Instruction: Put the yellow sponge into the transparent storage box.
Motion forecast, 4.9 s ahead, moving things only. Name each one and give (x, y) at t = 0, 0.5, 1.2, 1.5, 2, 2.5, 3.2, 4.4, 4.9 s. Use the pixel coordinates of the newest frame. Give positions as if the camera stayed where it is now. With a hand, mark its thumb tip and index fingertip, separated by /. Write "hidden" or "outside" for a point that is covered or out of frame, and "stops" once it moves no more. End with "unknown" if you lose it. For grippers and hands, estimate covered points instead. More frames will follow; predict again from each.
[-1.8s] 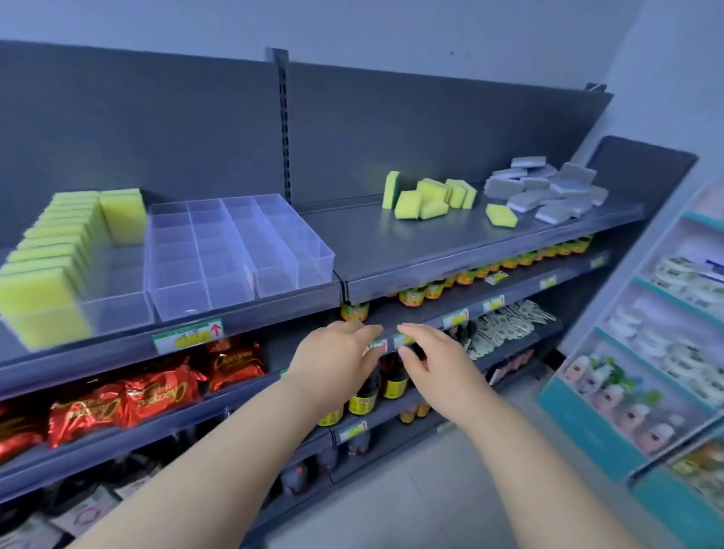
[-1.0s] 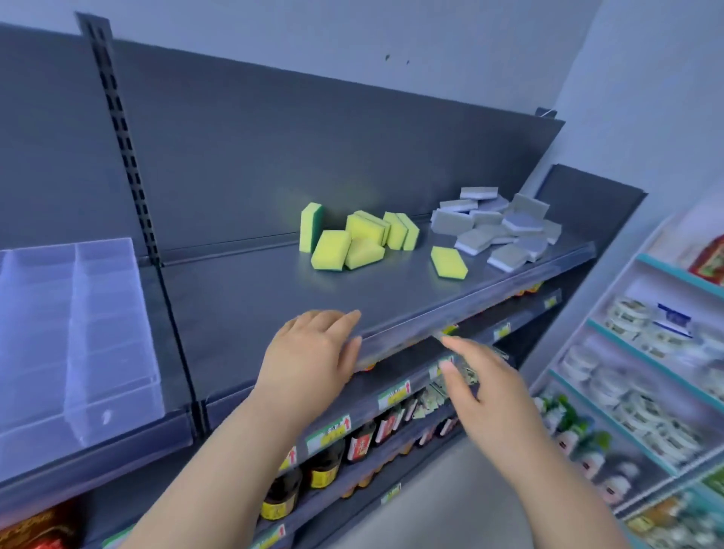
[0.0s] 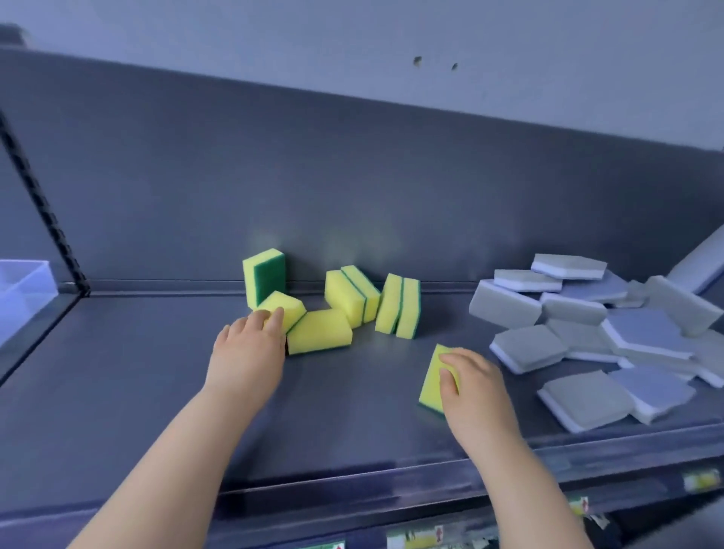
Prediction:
yellow sponge with green backing: (282, 310) (298, 335) (359, 353) (374, 363) (328, 363) outside hidden outside outside
yellow sponge with green backing: (439, 379) (412, 382) (424, 373) (427, 383) (402, 370) (142, 438) hidden outside outside
left hand: (277, 335)/(275, 310) (301, 351)/(290, 325) (376, 371)/(355, 320) (399, 380)/(379, 320) (334, 366)/(331, 325) outside unknown
right hand: (447, 366)/(438, 353) (405, 374)/(417, 328) (415, 377)/(438, 319) (413, 392)/(434, 333) (399, 380)/(416, 343) (156, 454)/(165, 414) unknown

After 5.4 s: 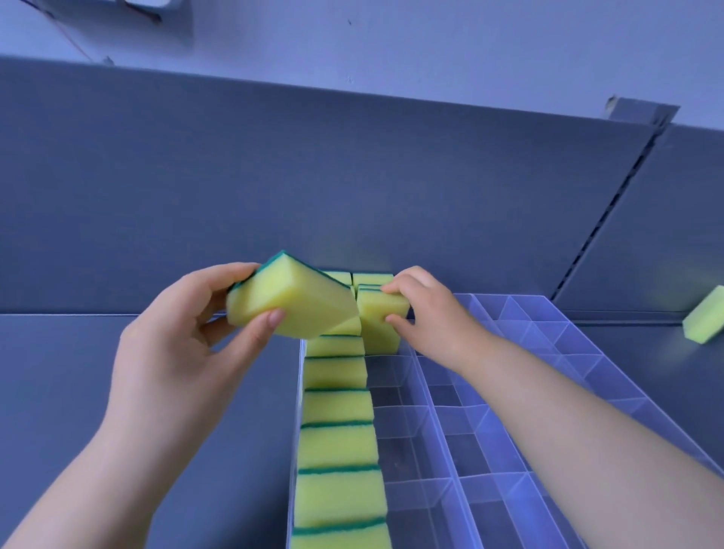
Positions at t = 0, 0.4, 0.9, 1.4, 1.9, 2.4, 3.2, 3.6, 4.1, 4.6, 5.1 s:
yellow sponge with green backing: (292, 299) (382, 289) (377, 320) (382, 342) (382, 350) (393, 351) (380, 343) stops
left hand: (296, 316)/(266, 276) (380, 291)/(364, 262) (387, 312)/(382, 278) (393, 326)/(386, 304) (388, 312)/(381, 318) (391, 335)/(401, 316) outside outside outside outside outside
right hand: (388, 316)/(383, 290) (416, 306)/(401, 314) (446, 303)/(394, 302) (443, 300)/(396, 296) (436, 306)/(392, 299) (435, 333)/(409, 312) outside outside outside outside outside

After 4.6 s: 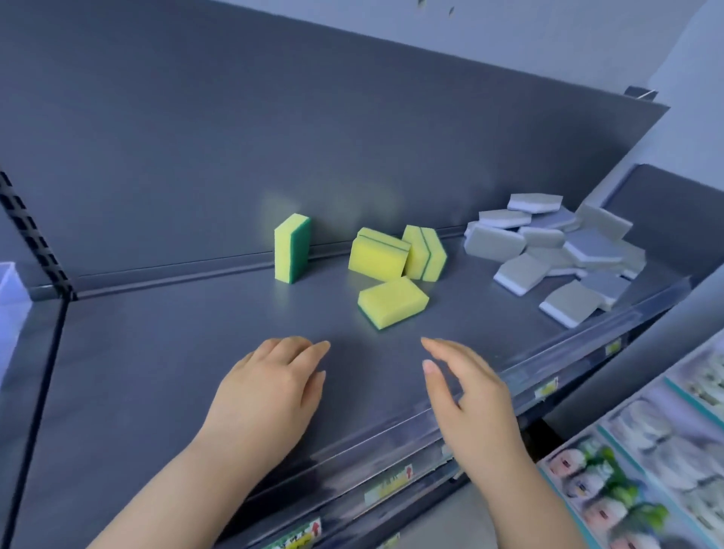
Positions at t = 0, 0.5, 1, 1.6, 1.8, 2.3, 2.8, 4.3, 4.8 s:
yellow sponge with green backing: (393, 302) (393, 302) (390, 302) (396, 281) (430, 293) (415, 307) (386, 323) hidden hidden
yellow sponge with green backing: (377, 258) (377, 258) (374, 256) (451, 280) (449, 289) (440, 295) (430, 305) hidden outside
left hand: (315, 373)/(317, 358) (390, 331)/(385, 306) (402, 309)/(371, 274) (411, 282)/(381, 248) (455, 281)/(423, 273) (434, 298)/(419, 262) (404, 332)/(399, 296) unknown
right hand: (424, 361)/(415, 337) (422, 257)/(408, 246) (398, 258)/(391, 237) (477, 270)/(466, 249) (469, 281)/(453, 256) (450, 293)/(433, 264) (443, 313)/(432, 280) unknown

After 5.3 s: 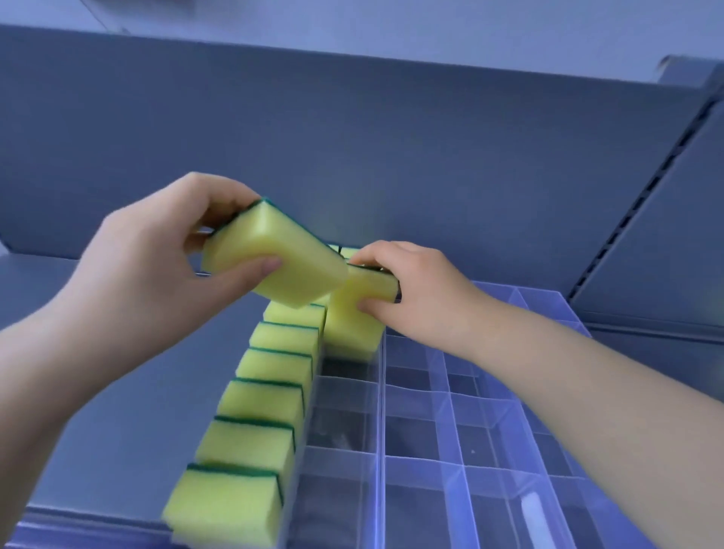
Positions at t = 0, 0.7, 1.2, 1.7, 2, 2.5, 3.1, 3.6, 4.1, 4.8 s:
yellow sponge with green backing: (275, 255) (282, 267) (335, 308) (351, 338) (351, 372) (345, 369) (347, 378) (349, 385) stops
yellow sponge with green backing: (360, 311) (349, 344) (356, 330) stops
left hand: (290, 266)/(267, 202) (285, 280)/(281, 217) (333, 316)/(343, 257) (361, 347)/(378, 298) (342, 394)/(355, 350) (355, 338)/(386, 308) (363, 524)/(388, 433) outside outside outside
right hand: (355, 299)/(344, 257) (358, 356)/(356, 317) (417, 310)/(377, 309) (425, 318)/(381, 317) (425, 320)/(378, 318) (404, 334)/(363, 324) (470, 503)/(432, 425) outside outside outside

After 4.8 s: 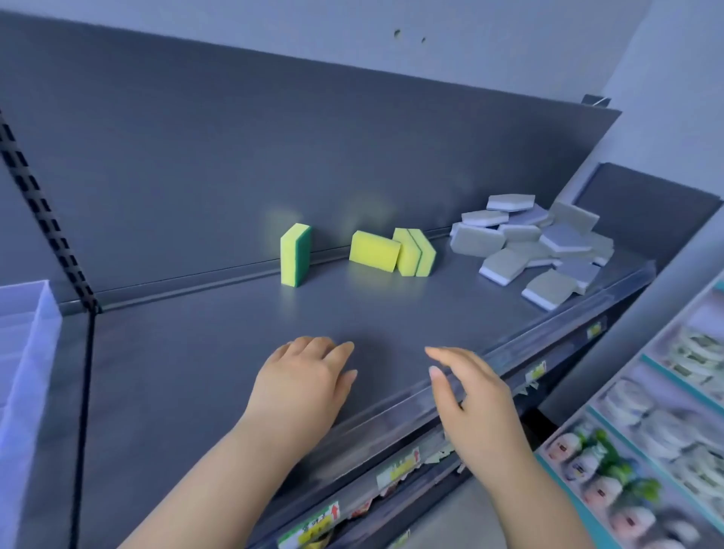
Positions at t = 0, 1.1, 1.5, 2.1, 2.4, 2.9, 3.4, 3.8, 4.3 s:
yellow sponge with green backing: (406, 251) (412, 244) (427, 219) (443, 251) (437, 260) (417, 271) outside hidden hidden
yellow sponge with green backing: (423, 252) (436, 242) (468, 215) (479, 237) (478, 251) (471, 255) outside hidden hidden
left hand: (348, 374)/(339, 362) (402, 260)/(417, 235) (436, 229)/(414, 218) (451, 239)/(432, 227) (443, 252)/(425, 237) (427, 268)/(409, 250) outside unknown
right hand: (432, 370)/(419, 348) (451, 251)/(436, 245) (467, 228)/(467, 217) (468, 255)/(469, 245) (455, 277)/(459, 241) (450, 266)/(456, 250) (283, 515)/(282, 451) unknown

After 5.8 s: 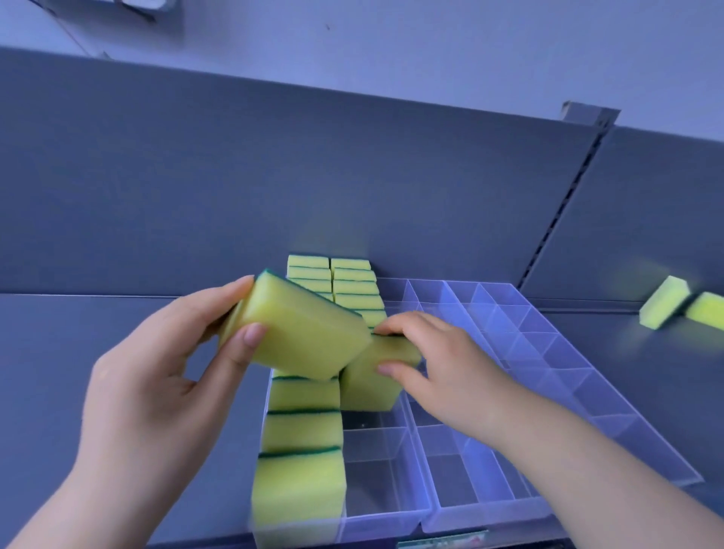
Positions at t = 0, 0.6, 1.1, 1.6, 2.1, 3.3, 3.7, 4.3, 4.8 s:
yellow sponge with green backing: (297, 327) (377, 341) (386, 380) (389, 398) (384, 421) hidden hidden hidden hidden
yellow sponge with green backing: (377, 371) (373, 405) (373, 405) (373, 405) (373, 405) hidden hidden hidden hidden
left hand: (247, 326)/(252, 277) (342, 340)/(353, 284) (389, 366)/(402, 345) (382, 413)/(380, 405) (399, 383)/(391, 384) outside outside outside (681, 314)/(677, 287)
right hand: (376, 357)/(370, 326) (439, 329)/(396, 329) (455, 361)/(385, 351) (459, 369)/(392, 353) (453, 375)/(388, 352) outside outside outside outside

